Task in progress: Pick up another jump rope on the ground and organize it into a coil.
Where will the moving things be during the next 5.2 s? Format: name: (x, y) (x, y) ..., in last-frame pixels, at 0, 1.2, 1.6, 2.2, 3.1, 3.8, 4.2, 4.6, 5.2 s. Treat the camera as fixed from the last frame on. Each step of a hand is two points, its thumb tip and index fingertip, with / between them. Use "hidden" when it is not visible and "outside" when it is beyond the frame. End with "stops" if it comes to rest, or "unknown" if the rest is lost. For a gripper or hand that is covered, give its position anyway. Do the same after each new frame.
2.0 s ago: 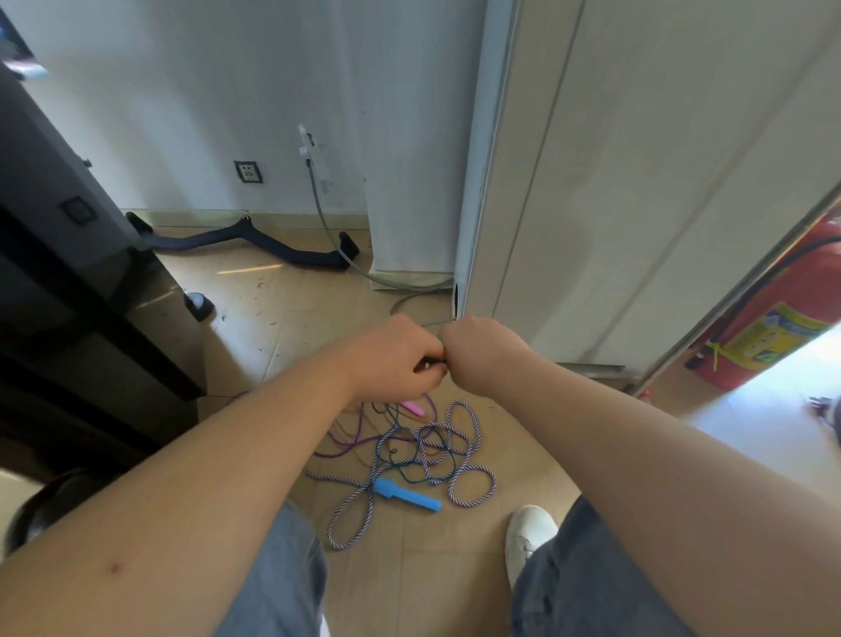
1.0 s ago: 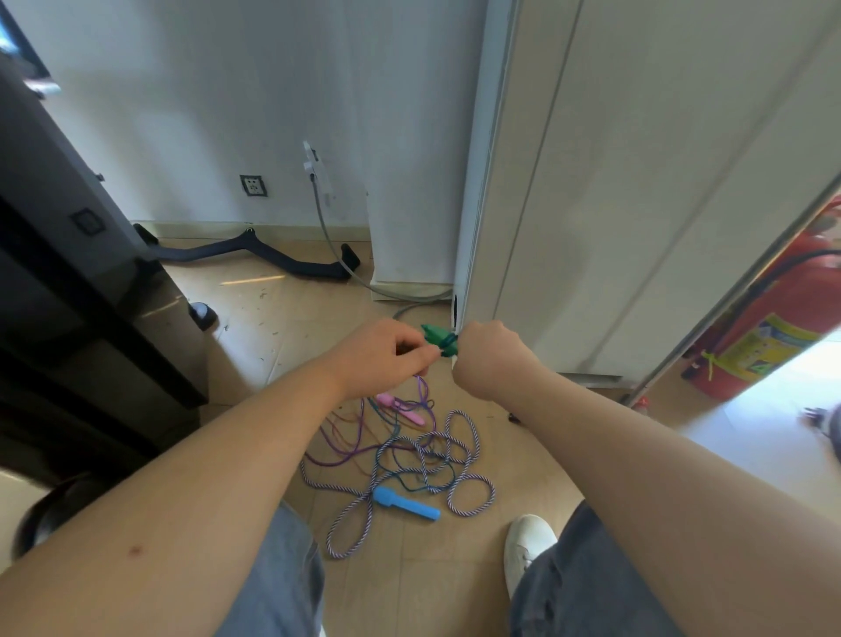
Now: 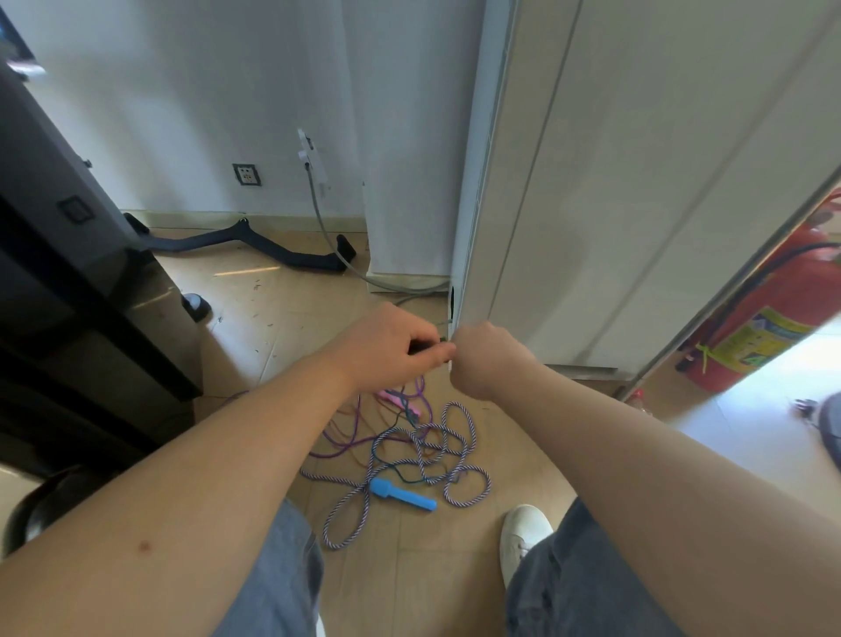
teal jump rope with green handles: (423, 348) (398, 384) (430, 305) (399, 351) (416, 313) (394, 384) (450, 315) (413, 386) (449, 318)
left hand: (452, 345)/(424, 367) (426, 315)/(383, 343) (410, 311)/(398, 352) (399, 320)/(378, 346) (397, 317)/(401, 332) (428, 319)/(383, 353) (438, 340)/(411, 368) (423, 321)/(376, 347) (433, 337)/(426, 354)
right hand: (464, 357)/(457, 359) (421, 389)/(443, 390) (449, 326)/(448, 326) (415, 367)/(419, 365) (416, 343)/(418, 347) (417, 394)/(429, 394) (468, 340)/(476, 344) (437, 392)/(444, 395) (473, 339)/(472, 330)

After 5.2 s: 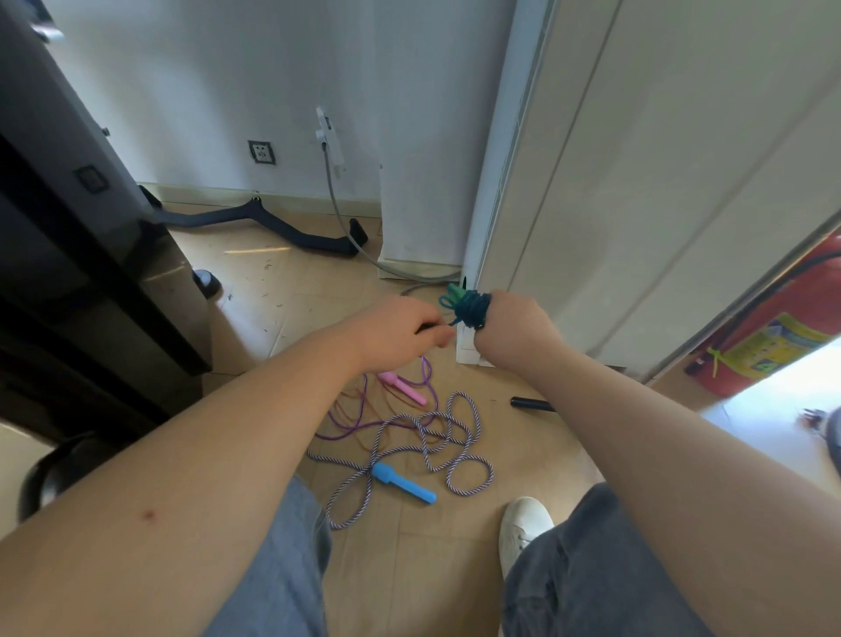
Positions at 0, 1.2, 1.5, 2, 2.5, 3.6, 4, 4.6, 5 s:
teal jump rope with green handles: (468, 306) (447, 317) (444, 313) (456, 306) (459, 315) (452, 316) (460, 327) (457, 362) (460, 346)
left hand: (452, 324)/(443, 341) (440, 297)/(441, 299) (436, 284)/(444, 298) (439, 284)/(442, 290) (440, 301)/(448, 293) (429, 289)/(447, 290) (433, 292)/(449, 289) (442, 324)/(451, 334) (436, 300)/(456, 319)
right hand: (491, 329)/(490, 320) (420, 323)/(432, 282) (444, 288)/(431, 285) (462, 274)/(453, 266) (458, 280)/(448, 273) (453, 281)/(449, 275) (449, 291)/(447, 288) (443, 333)/(435, 317) (436, 316)/(436, 303)

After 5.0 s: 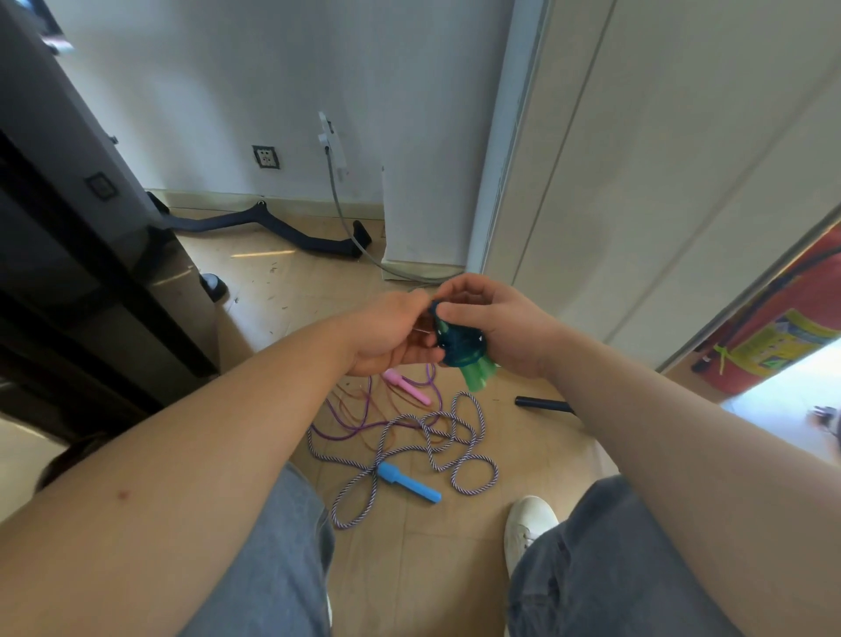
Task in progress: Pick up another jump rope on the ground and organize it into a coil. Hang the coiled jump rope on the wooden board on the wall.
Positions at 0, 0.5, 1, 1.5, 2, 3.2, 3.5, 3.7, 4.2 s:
teal jump rope with green handles: (460, 344) (458, 336) (448, 369) (450, 367) (457, 369) (417, 302) (396, 267) (379, 214) outside
left hand: (435, 299)/(455, 317) (421, 288)/(433, 287) (416, 296)/(417, 290) (402, 293)/(409, 294) (407, 295)/(417, 296) (400, 263)/(404, 262) (392, 242)/(397, 241) (368, 188)/(379, 195) outside
right hand: (436, 315)/(435, 302) (423, 338)/(436, 305) (409, 360)/(434, 330) (416, 356)/(406, 338) (424, 368)/(419, 313) (411, 276)/(414, 276) (395, 251)/(395, 253) (385, 201)/(384, 198) outside

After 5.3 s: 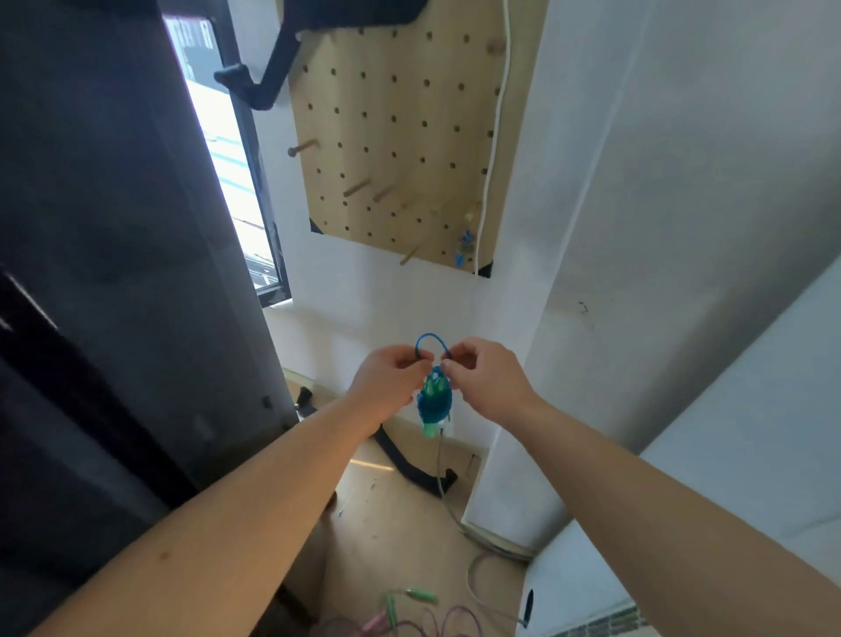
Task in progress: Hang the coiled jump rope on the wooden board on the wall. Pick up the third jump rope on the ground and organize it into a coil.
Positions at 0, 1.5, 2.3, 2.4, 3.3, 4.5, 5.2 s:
teal jump rope with green handles: (435, 398) (437, 253) (441, 244) (441, 244) (441, 244) hidden hidden
orange jump rope with green handles: (406, 608) (406, 608) (406, 608) (406, 608) (406, 608) (406, 608) outside
left hand: (425, 358)/(433, 351) (437, 211)/(439, 212) (407, 241)/(406, 235) (402, 260)/(401, 253) (500, 579)/(486, 534) outside outside
right hand: (443, 359)/(441, 356) (449, 208)/(443, 215) (428, 254)/(438, 234) (430, 272)/(438, 253) (537, 571)/(539, 534) outside outside

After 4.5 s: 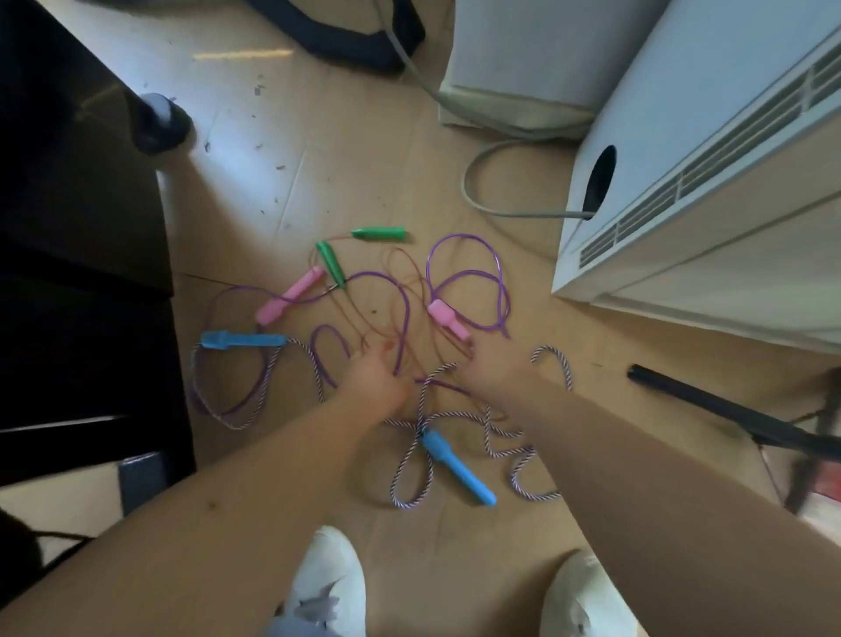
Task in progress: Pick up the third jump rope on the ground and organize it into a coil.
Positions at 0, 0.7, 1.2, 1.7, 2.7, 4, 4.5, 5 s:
orange jump rope with green handles: (378, 296) (387, 331) (440, 360) (458, 610) hidden (409, 470) (482, 400) (433, 437)
left hand: (417, 373)/(393, 347) (436, 384)/(435, 379) (447, 382)/(470, 352) unknown
right hand: (458, 362)/(450, 322) (420, 420)/(405, 404) (469, 392)/(477, 376) outside unknown

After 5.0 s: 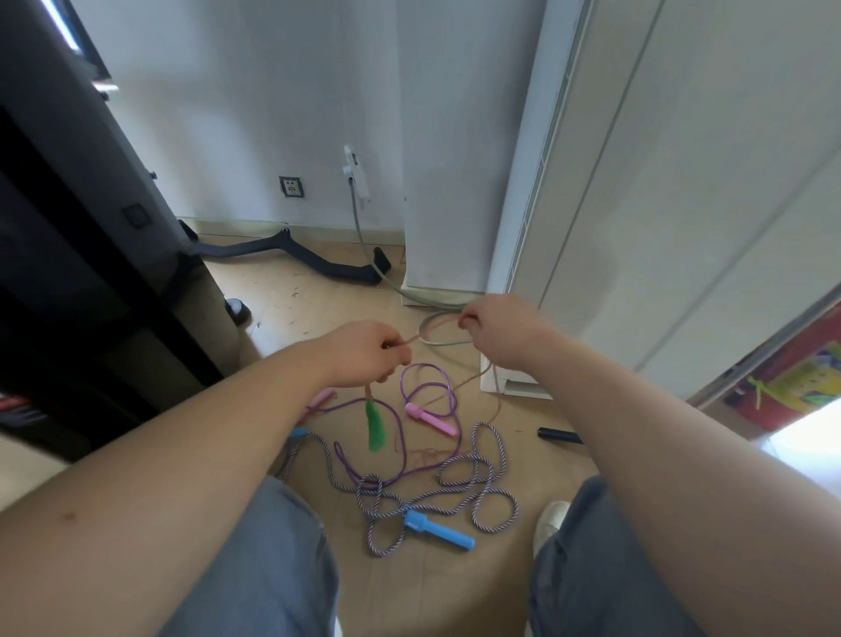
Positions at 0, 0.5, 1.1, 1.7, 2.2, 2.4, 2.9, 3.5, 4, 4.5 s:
orange jump rope with green handles: (407, 355) (423, 417) (420, 358) (420, 353) (421, 354) (420, 354) (424, 352) (419, 343) (414, 322) (436, 374)
left hand: (409, 349)/(406, 364) (391, 331)/(404, 345) (381, 291)/(391, 299) (352, 285)/(361, 292) (402, 354)/(401, 313) (391, 340)/(404, 352) (395, 328)/(409, 343) (387, 321)/(405, 336) (420, 375)/(417, 376) (434, 380)/(412, 398)
right hand: (467, 313)/(463, 323) (425, 351)/(445, 355) (418, 368)/(403, 360) (415, 372)/(416, 372) (421, 377)/(423, 380) (418, 380)/(420, 381) (421, 374)/(415, 377) (416, 375)/(424, 375) (424, 338)/(432, 352) (456, 379)/(452, 380)

